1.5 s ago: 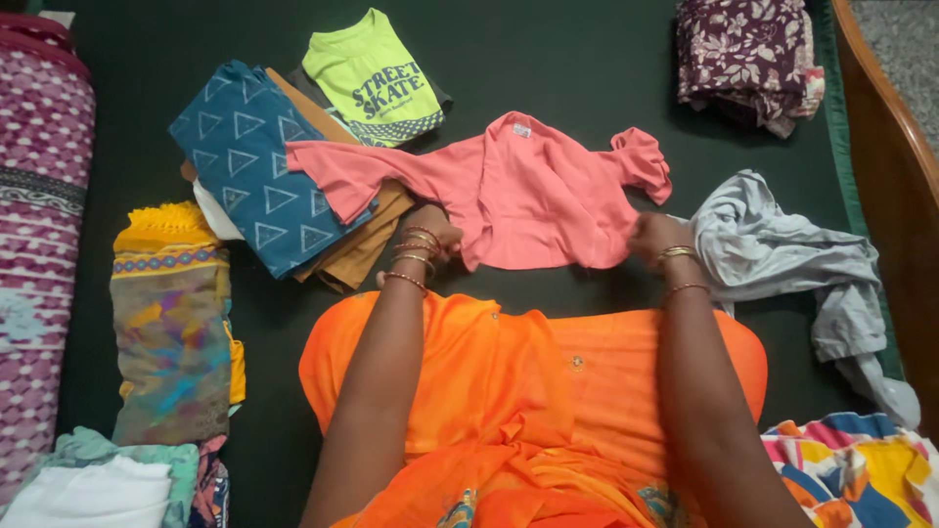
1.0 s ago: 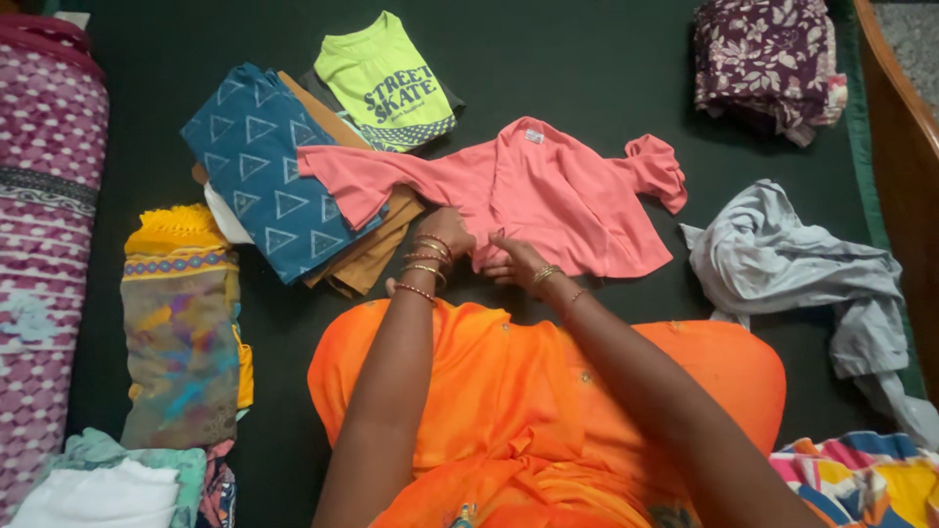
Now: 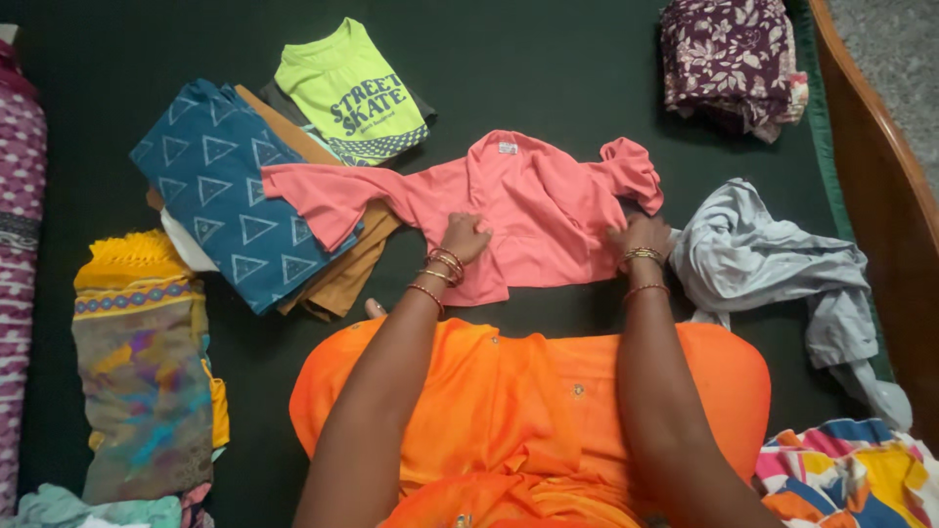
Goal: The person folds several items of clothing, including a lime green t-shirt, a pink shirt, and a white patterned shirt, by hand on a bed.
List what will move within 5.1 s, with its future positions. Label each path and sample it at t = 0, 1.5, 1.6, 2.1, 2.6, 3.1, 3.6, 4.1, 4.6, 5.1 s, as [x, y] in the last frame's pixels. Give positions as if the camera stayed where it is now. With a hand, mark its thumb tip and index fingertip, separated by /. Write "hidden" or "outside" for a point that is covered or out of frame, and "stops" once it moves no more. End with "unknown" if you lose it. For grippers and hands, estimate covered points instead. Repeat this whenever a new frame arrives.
pink long-sleeved shirt: [521, 217] [508, 236] [508, 238] [520, 223] [515, 225] [516, 219] [514, 221] [520, 224] [516, 241] [517, 241]
left hand: [490, 233]/[482, 222] [520, 246]/[527, 222] [528, 247]/[531, 225] [520, 244]/[515, 201] [552, 300]/[568, 276] [547, 300]/[563, 278] [548, 300]/[563, 280] [548, 305]/[564, 288] [351, 157]/[339, 161] [328, 167]/[329, 177]
right hand: [610, 234]/[627, 227] [655, 168]/[663, 173] [641, 174]/[666, 169] [706, 216]/[713, 213] [689, 189]/[695, 171] [702, 165]/[706, 163] [692, 196]/[701, 189] [725, 180]/[725, 185] [719, 172]/[720, 178] [690, 174]/[686, 180]

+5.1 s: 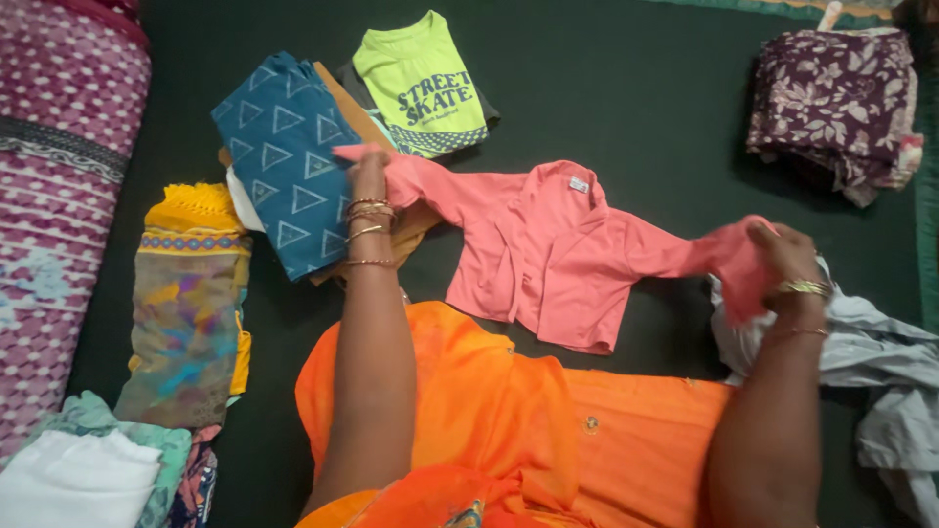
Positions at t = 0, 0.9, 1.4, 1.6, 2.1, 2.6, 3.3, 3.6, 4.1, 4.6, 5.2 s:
pink long-sleeved shirt: [555, 257] [558, 241] [557, 229] [555, 226] [561, 248] [537, 125] [606, 223] [601, 220] stops
left hand: [386, 151]/[386, 161] [579, 276]/[566, 277] [593, 279]/[570, 278] [583, 263]/[570, 263] [567, 253]/[578, 250] [420, 187]/[420, 156] [537, 326]/[531, 298] [542, 326]/[531, 299] [538, 326]/[532, 293] [540, 324]/[530, 287] [527, 321]/[529, 290]
right hand: [755, 222]/[750, 228] [572, 261]/[570, 258] [591, 234]/[581, 232] [579, 228]/[569, 238] [580, 171]/[594, 171] [771, 40]/[773, 39] [588, 308]/[576, 266] [586, 295]/[579, 265] [612, 282]/[597, 271] [623, 272]/[615, 265] [598, 267]/[600, 252]

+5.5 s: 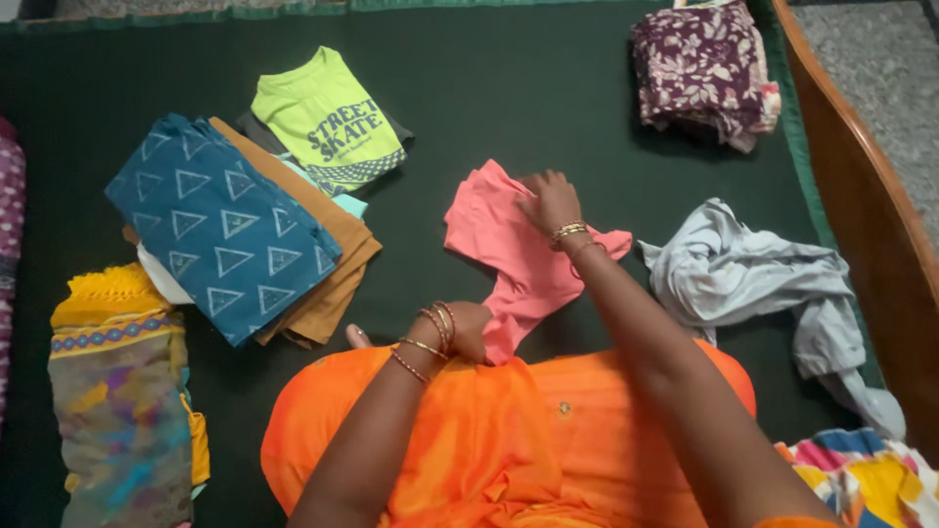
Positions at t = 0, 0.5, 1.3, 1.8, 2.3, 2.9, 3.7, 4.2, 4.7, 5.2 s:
pink long-sleeved shirt: [521, 249] [517, 238] [541, 268] [545, 250] [533, 241] [527, 257] [647, 333] outside outside outside
white patterned shirt: [751, 276] [751, 276] [751, 276] [751, 276] [751, 276] [751, 276] [751, 276] [751, 276] [751, 276] [777, 276]
left hand: [490, 366]/[479, 333] [490, 359]/[500, 326] [491, 365]/[481, 329] [500, 181]/[493, 141] [544, 314]/[537, 249] [541, 298]/[539, 253] [615, 296]/[618, 282] [803, 446]/[820, 444] outside/[814, 487] [769, 294]/[730, 255]
right hand: [519, 203]/[523, 186] [532, 205]/[535, 177] [544, 354]/[525, 304] [552, 283]/[564, 264] [585, 264]/[602, 233] [572, 264]/[563, 270] [627, 344]/[615, 274] outside/[871, 520] outside outside

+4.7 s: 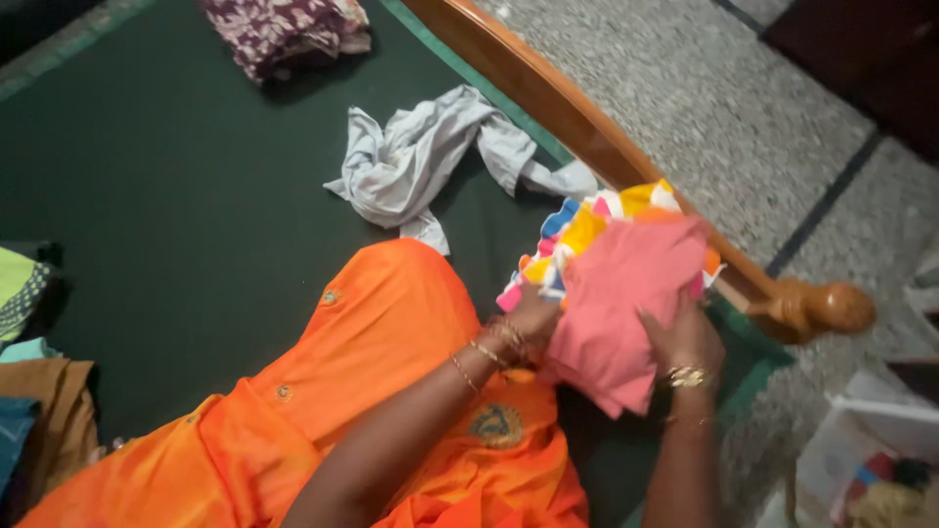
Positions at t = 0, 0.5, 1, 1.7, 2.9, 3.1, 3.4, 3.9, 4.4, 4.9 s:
white patterned shirt: [425, 154] [432, 152] [364, 169] [228, 122] [146, 211] [186, 265] [233, 328] [116, 242] [221, 262] [196, 268]
left hand: [571, 307]/[559, 285] [431, 172]/[392, 163] [274, 171]/[289, 150] [84, 300]/[97, 282] outside unknown
right hand: [647, 304]/[680, 290] [603, 283]/[612, 264] [488, 200]/[496, 175] outside [140, 49]/[150, 45] unknown

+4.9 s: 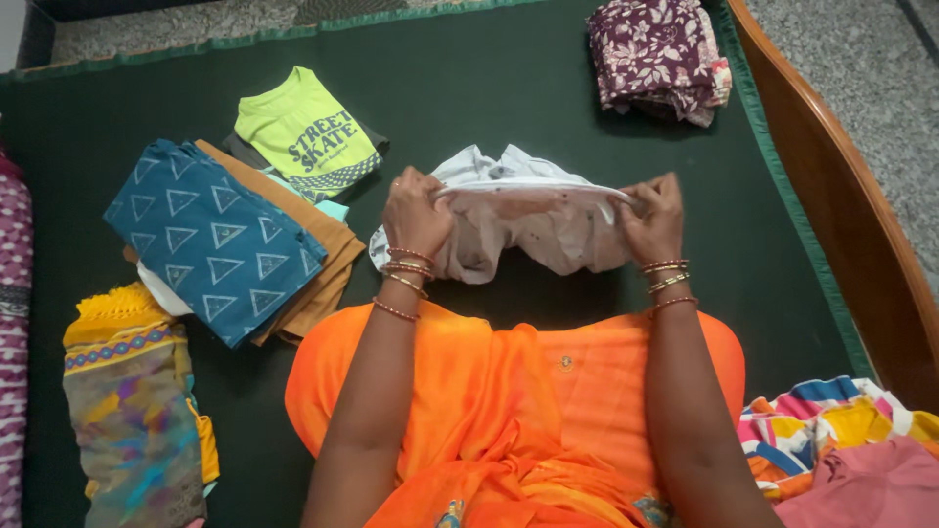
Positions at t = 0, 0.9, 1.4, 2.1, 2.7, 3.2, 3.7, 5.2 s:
white patterned shirt: [521, 213] [499, 181] [485, 202] [479, 203] [484, 202] [492, 202] [499, 200] [506, 239]
left hand: [449, 196]/[443, 190] [416, 56]/[392, 28] [373, 235]/[356, 227] [444, 186]/[441, 166] [427, 239]/[404, 239] [428, 245]/[420, 251] [324, 175]/[310, 169] [490, 334]/[497, 320]
right hand: [617, 203]/[624, 193] [579, 60]/[603, 26] [590, 248]/[623, 239] [548, 223]/[554, 214] [541, 271]/[551, 267] [693, 210]/[693, 215] [728, 199]/[740, 186] [593, 301]/[600, 298]

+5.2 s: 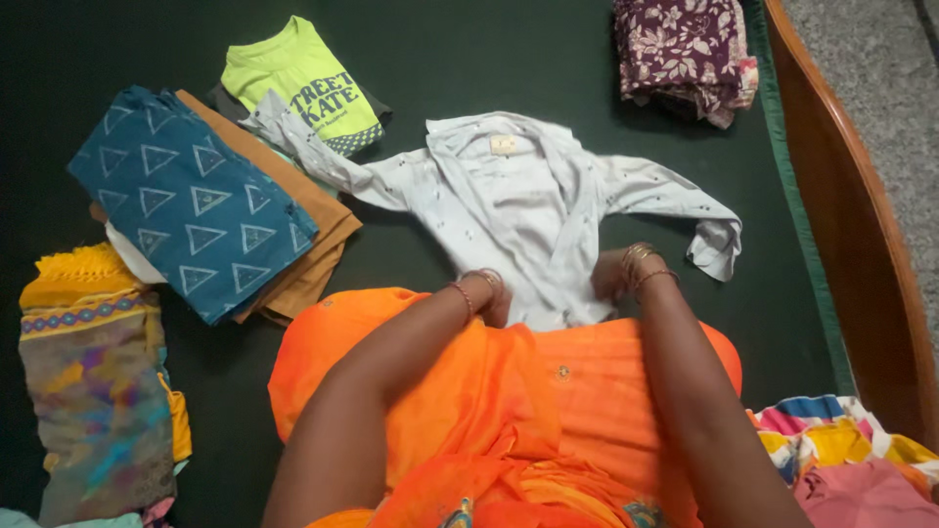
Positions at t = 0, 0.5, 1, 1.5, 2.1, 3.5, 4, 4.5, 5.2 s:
white patterned shirt: [514, 220] [513, 222] [518, 234] stops
left hand: [489, 318]/[496, 304] [452, 171]/[429, 165] [497, 193]/[494, 170] [479, 194]/[490, 176] [484, 194]/[488, 177] [520, 184]/[506, 183] stops
right hand: [597, 293]/[604, 291] [574, 154]/[577, 161] [537, 171]/[544, 184] [545, 212]/[552, 225] [536, 212]/[541, 226] [536, 181]/[538, 193] [538, 186]/[530, 191] stops

